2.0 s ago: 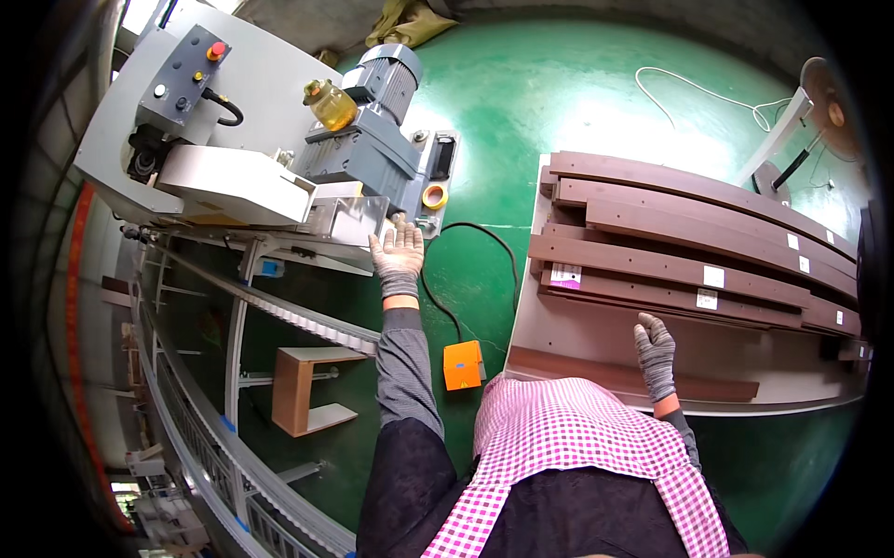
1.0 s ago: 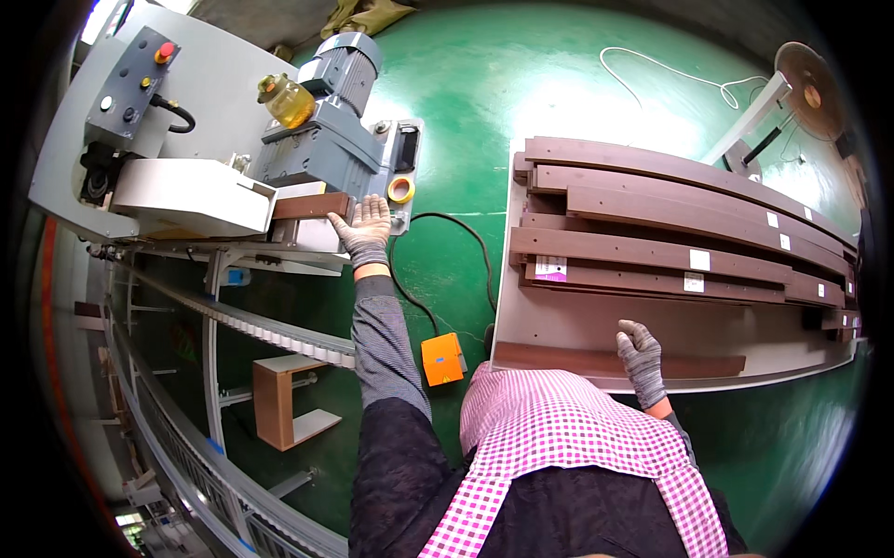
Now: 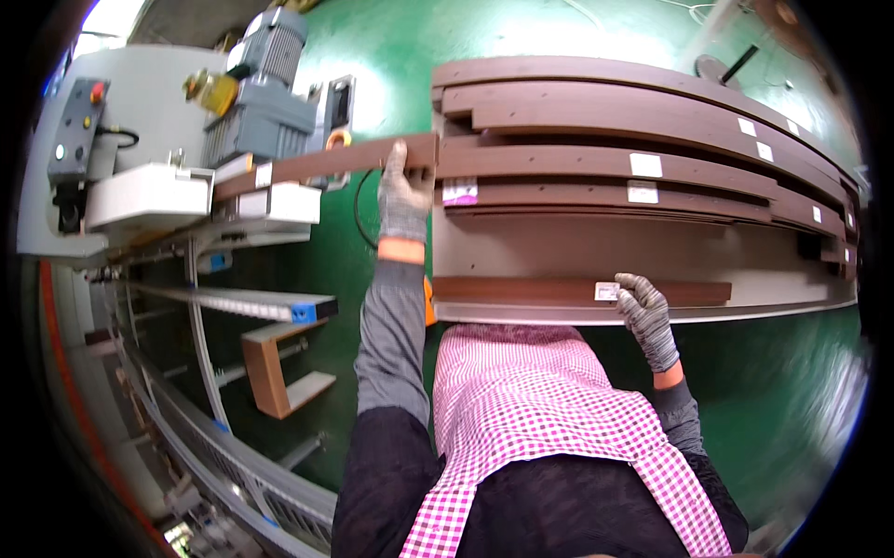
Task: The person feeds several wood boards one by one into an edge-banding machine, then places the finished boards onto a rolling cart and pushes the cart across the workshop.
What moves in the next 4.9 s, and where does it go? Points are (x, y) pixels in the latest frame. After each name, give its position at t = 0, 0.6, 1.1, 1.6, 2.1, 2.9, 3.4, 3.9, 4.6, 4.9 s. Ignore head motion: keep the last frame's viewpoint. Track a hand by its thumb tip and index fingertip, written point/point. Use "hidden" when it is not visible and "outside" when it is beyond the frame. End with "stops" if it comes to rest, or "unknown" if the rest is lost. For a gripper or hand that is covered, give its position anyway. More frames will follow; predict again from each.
wide brown wood board: (314, 165) (389, 219) (574, 234) (619, 193) stops
narrow brown wood board: hidden hidden hidden hidden hidden hidden (213, 190) (237, 180) (309, 168) (355, 201)
left hand: (399, 147)/(397, 147) (514, 252)/(517, 244) (371, 206)/(384, 199) (469, 189)/(476, 187) (487, 195)/(490, 215) (426, 335)/(429, 335) (324, 252)/(320, 245) (256, 176)/(284, 159) (361, 160)/(375, 156) (387, 204)/(403, 191)
right hand: (623, 293)/(619, 280) (540, 246)/(529, 241) (743, 262)/(734, 257) (711, 201)/(712, 209) (708, 196)/(709, 205) (592, 211)/(565, 142) (590, 213)/(565, 140) (474, 237)/(494, 187) (423, 205)/(438, 180) (507, 221)/(507, 214)

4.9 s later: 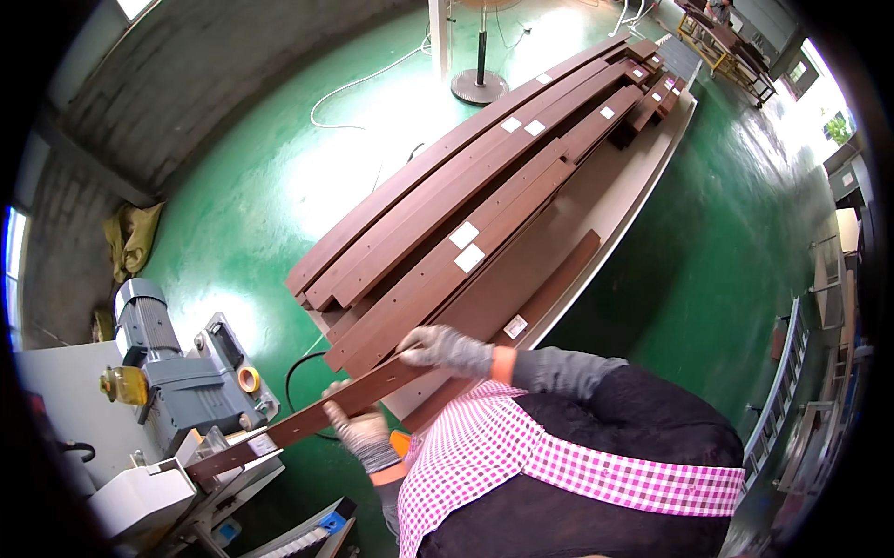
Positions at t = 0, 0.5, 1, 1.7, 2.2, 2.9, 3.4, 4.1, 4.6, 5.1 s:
narrow brown wood board: (514, 328) (514, 328) (514, 328) (514, 328) (512, 351) (487, 309) hidden hidden hidden hidden
narrow brown wood board: (307, 421) (439, 365) (472, 317) (509, 337) (503, 340) (478, 303) (480, 297) (483, 287) stops
narrow brown wood board: hidden hidden hidden hidden hidden hidden hidden (211, 449) (228, 416) (326, 377)
left hand: (326, 406)/(328, 390) (358, 421)/(362, 415) (419, 380)/(415, 377) (454, 397)/(455, 394) (469, 412)/(457, 416) (430, 354)/(425, 348) (386, 398)/(378, 401) (362, 406)/(353, 409) (222, 417)/(228, 408) (329, 382)/(331, 376)
right hand: (408, 358)/(405, 352) (534, 274)/(525, 277) (489, 299)/(485, 303) (527, 318)/(527, 326) (538, 325)/(525, 301) (508, 275)/(506, 269) (526, 275)/(521, 260) (504, 302)/(501, 304) (409, 388)/(408, 389) (441, 299)/(434, 308)

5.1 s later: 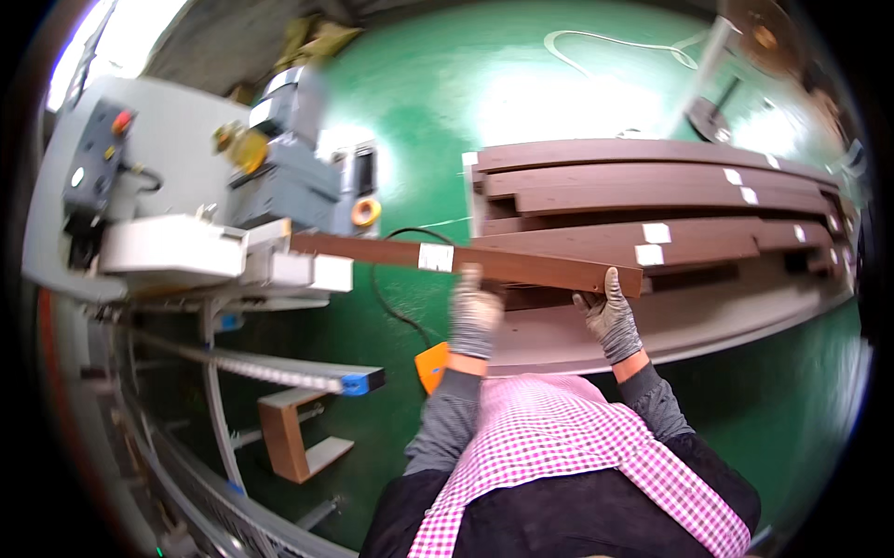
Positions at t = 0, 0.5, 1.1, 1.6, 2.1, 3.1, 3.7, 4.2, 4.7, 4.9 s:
narrow brown wood board: (464, 261) (592, 303) (614, 290) stops
left hand: (464, 267)/(469, 264) (483, 312)/(485, 311) (511, 322)/(501, 314) (496, 314)/(497, 311) (475, 311)/(469, 305) (323, 288)/(336, 272) (316, 287)/(330, 270) (314, 286)/(329, 268) (312, 285)/(328, 268) (310, 278)/(329, 262)
right hand: (614, 269)/(599, 271) (670, 296)/(667, 295) (628, 305)/(624, 303) (626, 287)/(624, 287) (614, 317)/(609, 316) (605, 335)/(602, 338) stops

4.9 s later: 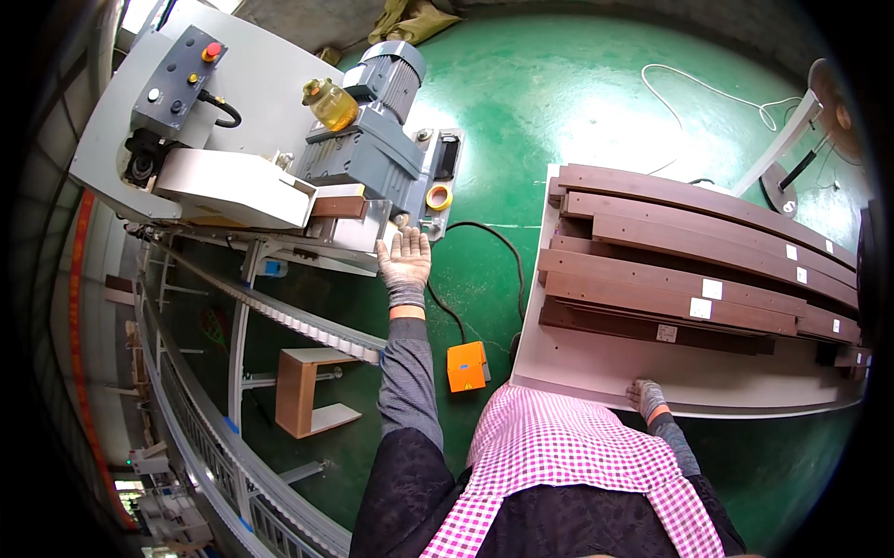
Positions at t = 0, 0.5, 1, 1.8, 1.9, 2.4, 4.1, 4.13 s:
narrow brown wood board: (338, 206) (370, 207) (422, 215) (619, 357) (633, 355) (665, 340) (677, 339) (677, 339)
left hand: (377, 241)/(399, 231) (384, 215)/(407, 208) (452, 217)/(458, 217) (495, 312)/(499, 310) (521, 321)/(524, 319) (572, 322)/(574, 320) (436, 290)/(446, 283) (427, 284)/(438, 277)
right hand: (637, 379)/(632, 381) (633, 376)/(627, 378) (580, 307)/(569, 305) (728, 367)/(720, 363) (721, 360)/(714, 357) (698, 343)/(693, 339) (649, 360)/(647, 359) (650, 360)/(648, 358)

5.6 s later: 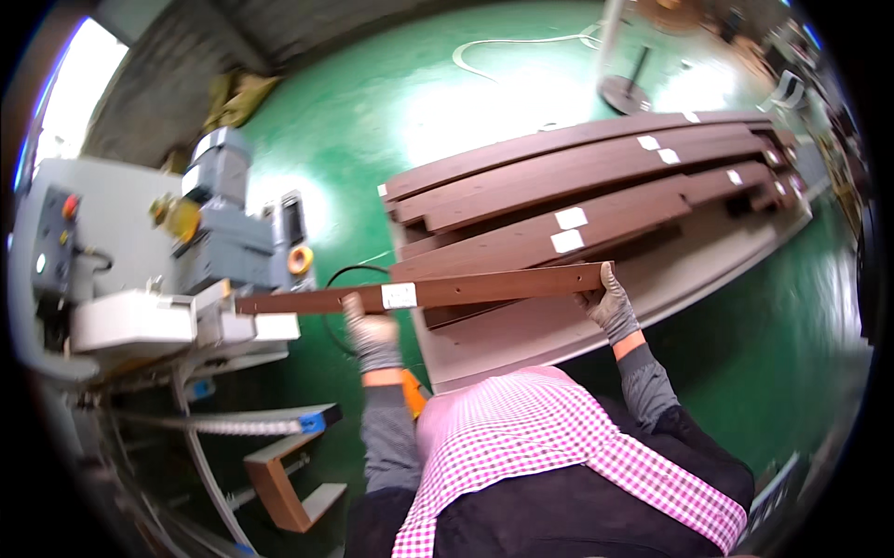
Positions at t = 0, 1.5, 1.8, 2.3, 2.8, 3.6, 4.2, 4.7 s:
narrow brown wood board: (422, 293) (552, 279) (561, 276) stops
narrow brown wood board: hidden hidden hidden hidden hidden (225, 300) (263, 281) (360, 287)
left hand: (352, 294)/(357, 287) (426, 326)/(411, 320) (439, 321)/(422, 312) (416, 326)/(409, 321) (303, 330)/(304, 321) (243, 296)/(265, 283) (296, 260)/(307, 257) (406, 276)/(409, 270)
right hand: (609, 266)/(593, 267) (593, 270)/(590, 273) (595, 270)/(591, 272) (556, 304)/(553, 304) (543, 331)/(541, 330) (544, 340)/(543, 338) (479, 309)/(473, 308) (539, 261)/(529, 261)

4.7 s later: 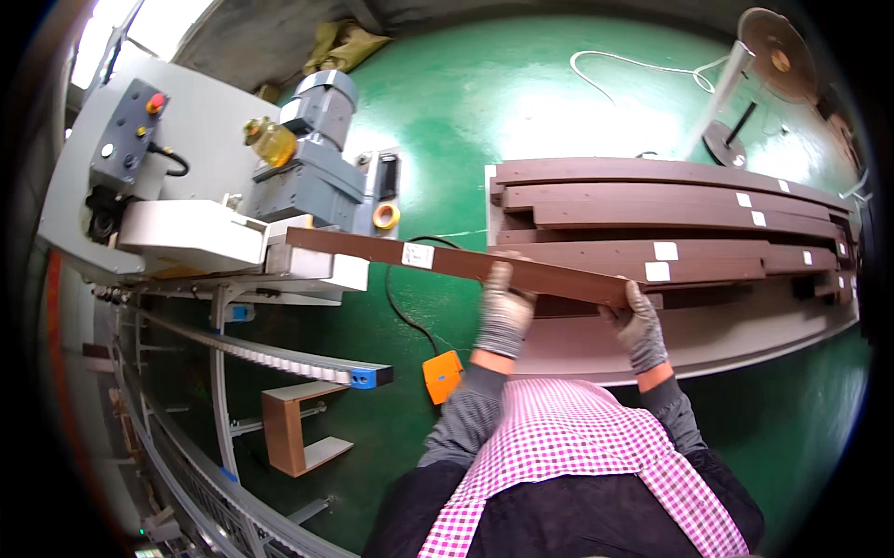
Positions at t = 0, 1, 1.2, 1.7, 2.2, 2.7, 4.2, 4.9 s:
narrow brown wood board: (454, 262) (630, 301) stops
narrow brown wood board: hidden hidden hidden hidden hidden (271, 250) (365, 238) (574, 307)
left hand: (506, 262)/(509, 257) (524, 312)/(524, 316) (521, 334)/(518, 336) (506, 319)/(485, 301) (459, 309)/(453, 302) (350, 280)/(359, 269) (430, 226)/(434, 227) (414, 286)/(426, 281)
right hand: (633, 281)/(623, 279) (682, 299)/(679, 302) (669, 307)/(666, 312) (653, 302)/(648, 304) (645, 317)/(638, 319) (625, 350)/(618, 353) (544, 274)/(531, 277) (732, 315)/(719, 315)

